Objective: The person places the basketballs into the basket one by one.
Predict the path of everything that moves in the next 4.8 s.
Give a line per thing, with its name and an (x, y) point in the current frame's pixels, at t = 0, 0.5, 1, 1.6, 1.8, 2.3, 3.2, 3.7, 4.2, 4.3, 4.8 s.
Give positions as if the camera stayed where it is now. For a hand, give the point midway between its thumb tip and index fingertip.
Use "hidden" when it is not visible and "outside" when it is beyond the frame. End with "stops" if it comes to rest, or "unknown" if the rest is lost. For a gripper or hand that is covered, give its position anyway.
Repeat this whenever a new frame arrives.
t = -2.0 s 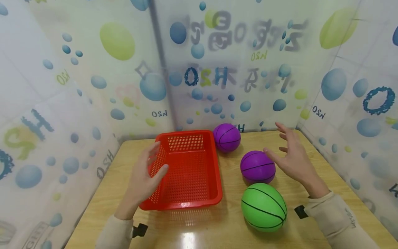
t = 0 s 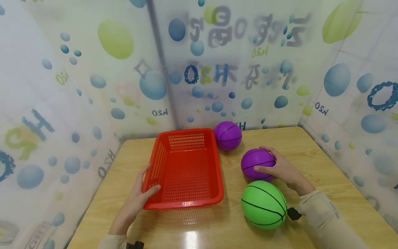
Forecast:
purple basketball: (258, 166) (258, 165) (261, 164) (262, 161) (263, 161) (265, 153) (254, 144) (238, 142) (223, 141) (220, 141) (205, 148)
right hand: (255, 156) (254, 156) (258, 155) (260, 152) (260, 151) (263, 144) (252, 134) (236, 134) (220, 133) (216, 133) (201, 139)

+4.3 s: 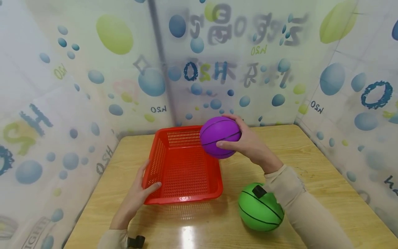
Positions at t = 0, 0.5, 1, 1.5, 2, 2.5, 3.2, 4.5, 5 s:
purple basketball: (221, 138) (206, 144) (201, 153) (198, 162) (194, 167) (192, 178) (195, 173) stops
right hand: (217, 130) (201, 135) (194, 145) (188, 155) (183, 161) (184, 172) (190, 167) (251, 103) (266, 119)

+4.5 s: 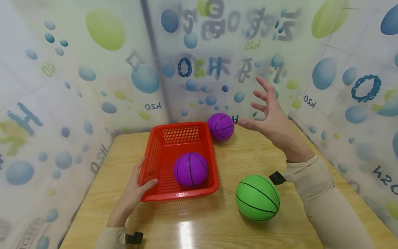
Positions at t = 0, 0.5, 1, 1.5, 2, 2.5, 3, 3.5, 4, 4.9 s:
green basketball: (257, 198) (257, 198) (257, 198) (257, 198) (257, 198) (261, 200) (261, 204) (262, 205) (263, 189) (253, 143)
right hand: (245, 99) (260, 115) (259, 134) (256, 152) (254, 167) (253, 177) (249, 190) (251, 191) (255, 177) (251, 132)

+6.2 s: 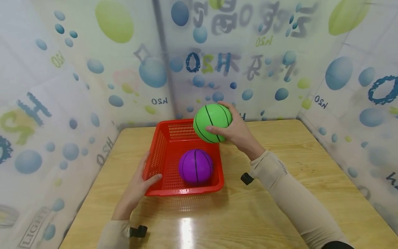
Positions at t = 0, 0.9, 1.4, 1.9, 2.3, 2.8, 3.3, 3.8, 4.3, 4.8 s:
green basketball: (213, 124) (200, 124) (199, 129) (198, 131) (199, 131) (196, 131) (194, 138) stops
right hand: (210, 114) (196, 116) (194, 123) (192, 125) (193, 124) (196, 126) (197, 127) (200, 123) (210, 110) (227, 86)

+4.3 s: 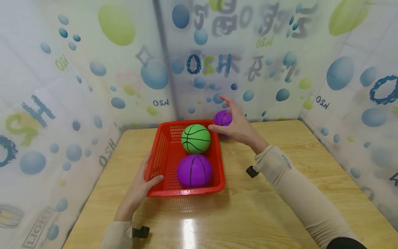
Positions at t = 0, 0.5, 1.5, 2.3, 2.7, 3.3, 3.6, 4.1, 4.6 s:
right hand: (211, 111) (227, 87) (233, 89) (229, 102) (228, 106) (225, 111) (224, 113) (223, 115) (223, 117)

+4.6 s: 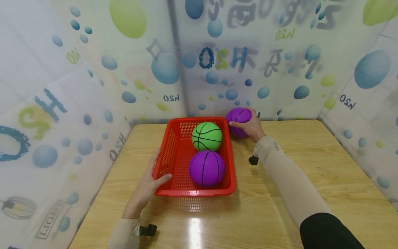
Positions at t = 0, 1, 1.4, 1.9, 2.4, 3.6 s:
purple basketball: (239, 123) (245, 113) (245, 104) (228, 101) (208, 105) (180, 133)
right hand: (236, 114) (244, 104) (244, 97) (227, 93) (208, 97) (177, 125)

